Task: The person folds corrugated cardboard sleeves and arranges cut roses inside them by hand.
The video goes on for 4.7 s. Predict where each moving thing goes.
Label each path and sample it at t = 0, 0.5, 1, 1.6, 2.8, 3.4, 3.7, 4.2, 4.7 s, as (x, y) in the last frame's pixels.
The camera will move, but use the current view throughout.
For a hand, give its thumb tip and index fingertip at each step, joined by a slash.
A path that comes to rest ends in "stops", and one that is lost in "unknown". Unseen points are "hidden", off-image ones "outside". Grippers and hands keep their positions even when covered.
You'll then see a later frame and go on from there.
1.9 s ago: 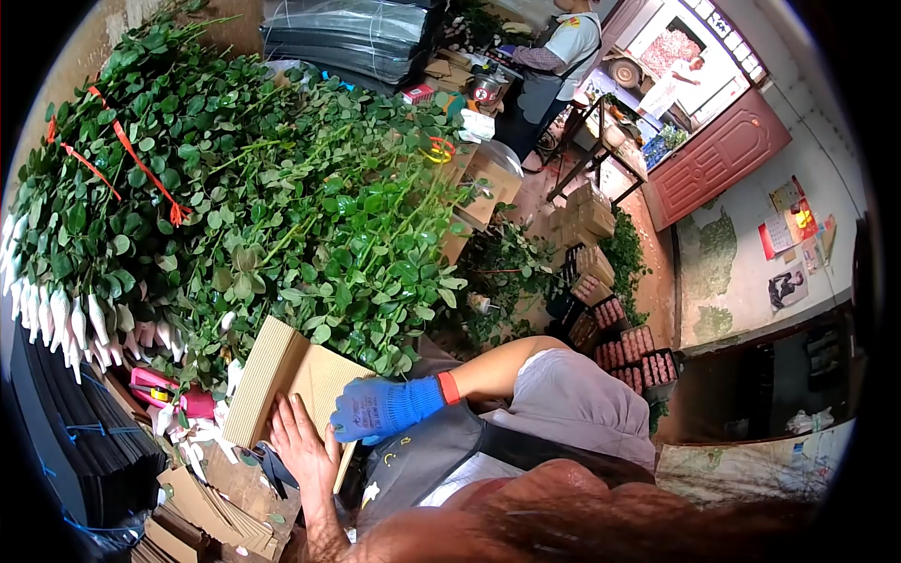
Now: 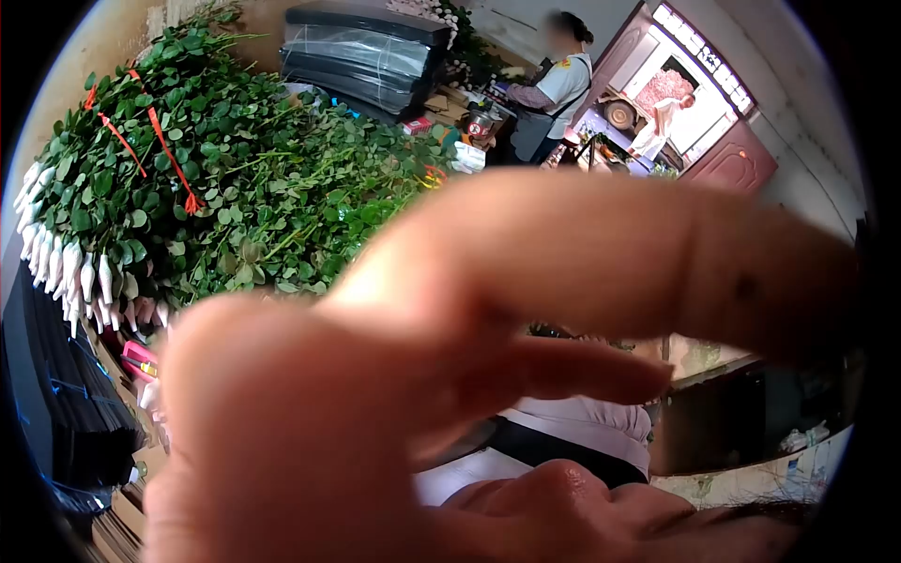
large corrugated cardboard sheet: hidden hidden (268, 319) (268, 371) (288, 384) stops
long-stemmed pale pink rose: hidden hidden hidden hidden hidden (215, 264) (219, 247) (286, 315) hidden
left hand: (510, 516)/(511, 512) (244, 430)/(369, 483) (157, 351)/(250, 449) (128, 303)/(424, 409) (302, 409)/(278, 380) (300, 411)/(282, 383) (301, 412)/(288, 390) (283, 428)/(278, 410) (303, 429)/(287, 413)

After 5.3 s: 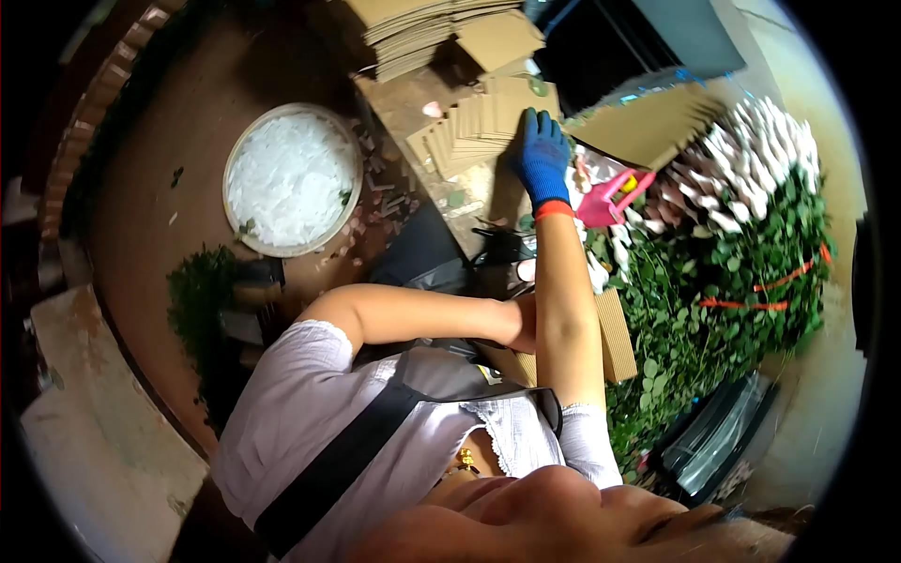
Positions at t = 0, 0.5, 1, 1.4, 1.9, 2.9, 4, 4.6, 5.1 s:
large corrugated cardboard sheet: (598, 338) (540, 363) (563, 352) (569, 352) (569, 354) (579, 354) (578, 356) (581, 350) (569, 338)
small cardboard strip: (518, 110) (516, 133) (565, 355) (547, 343) (556, 326) stops
long-stemmed pale pink rose: hidden hidden hidden hidden hidden hidden (619, 428) (561, 409) (561, 409)
long-stemmed pale pink rose: hidden hidden hidden hidden hidden hidden hidden (636, 366) (620, 408)
left hand: (561, 350)/(590, 330) (529, 348)/(542, 337) (536, 342)/(550, 336) (540, 320)/(555, 318) (534, 352)/(547, 349) (532, 368)/(550, 359) (532, 370)/(563, 341) (534, 363)/(562, 351) (528, 341)/(556, 319)
right hand: (528, 134)/(532, 109) (553, 169)/(551, 159) (576, 368)/(567, 365) (561, 350)/(550, 367) (644, 385)/(647, 372) (582, 444)/(592, 432) (627, 454)/(637, 443) (638, 365)/(646, 355) (636, 445)/(649, 432)

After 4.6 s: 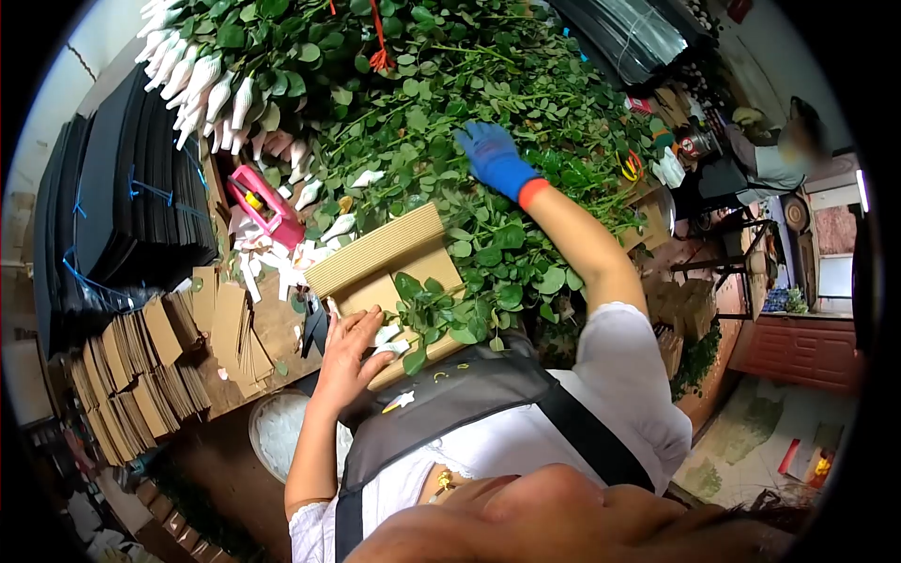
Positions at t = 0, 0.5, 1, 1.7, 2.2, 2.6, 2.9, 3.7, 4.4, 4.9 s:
long-stemmed pale pink rose: (472, 152) (457, 245) (488, 266) (459, 275) stops
long-stemmed pale pink rose: hidden hidden hidden (432, 139) (431, 167) (425, 150) (415, 130) (471, 237) (470, 257) (470, 257)
long-stemmed pale pink rose: hidden hidden hidden hidden hidden hidden hidden (448, 176) (453, 179) (460, 253)
left hand: (389, 353)/(381, 318) (381, 341)/(362, 307) (383, 340)/(378, 311) (381, 320)/(376, 308) (381, 319)/(380, 309) (381, 320)/(378, 309) (380, 319)/(378, 309) (380, 322)/(350, 285) (379, 318)/(361, 289) (377, 322)/(347, 288)
right hand: (470, 149)/(457, 137) (535, 201)/(507, 190) (536, 243)/(526, 231) (434, 125)/(431, 124) (460, 151)/(452, 144) (447, 130)/(443, 125) (405, 112)/(405, 105) (508, 221)/(469, 216) (495, 185)/(482, 168) (542, 226)/(516, 209)

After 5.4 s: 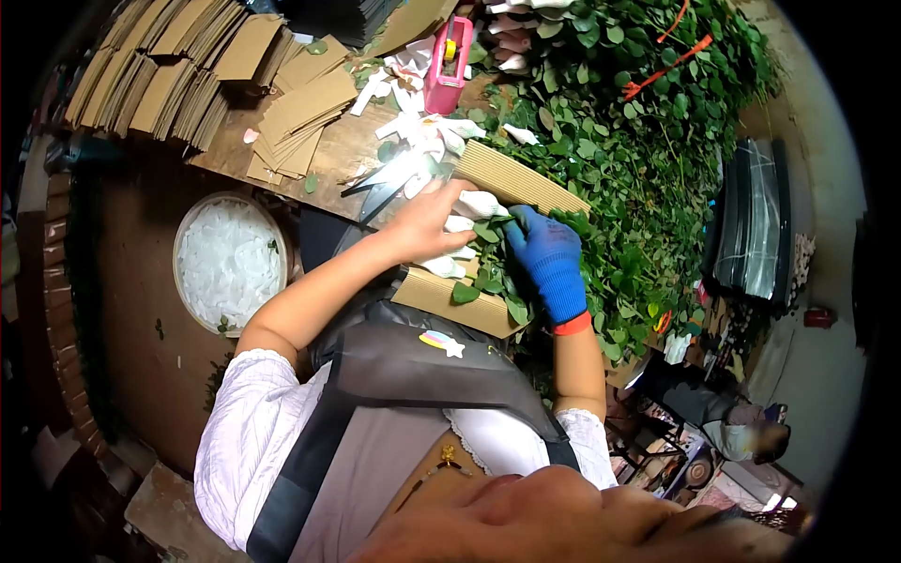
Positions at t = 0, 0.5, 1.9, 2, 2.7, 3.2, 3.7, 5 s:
long-stemmed pale pink rose: (560, 242) (562, 234) (554, 245) (553, 245) (544, 234) stops
white mesh bud sleeves: (476, 205) (447, 189) (392, 271) (395, 277) (380, 283) (249, 256) hidden hidden
left hand: (472, 231)/(469, 192) (424, 189)/(425, 199) (428, 239)/(406, 232) (439, 243)/(423, 237) (434, 258)/(421, 258) (259, 263)/(246, 261) (448, 279)/(452, 205) (463, 243)/(458, 221)
right hand: (505, 224)/(514, 211) (506, 225)/(514, 214) (483, 257)/(510, 215) (481, 257)/(511, 213) (471, 277)/(481, 272) (484, 278)/(485, 278) (477, 275)/(489, 273) (488, 231)/(500, 226)

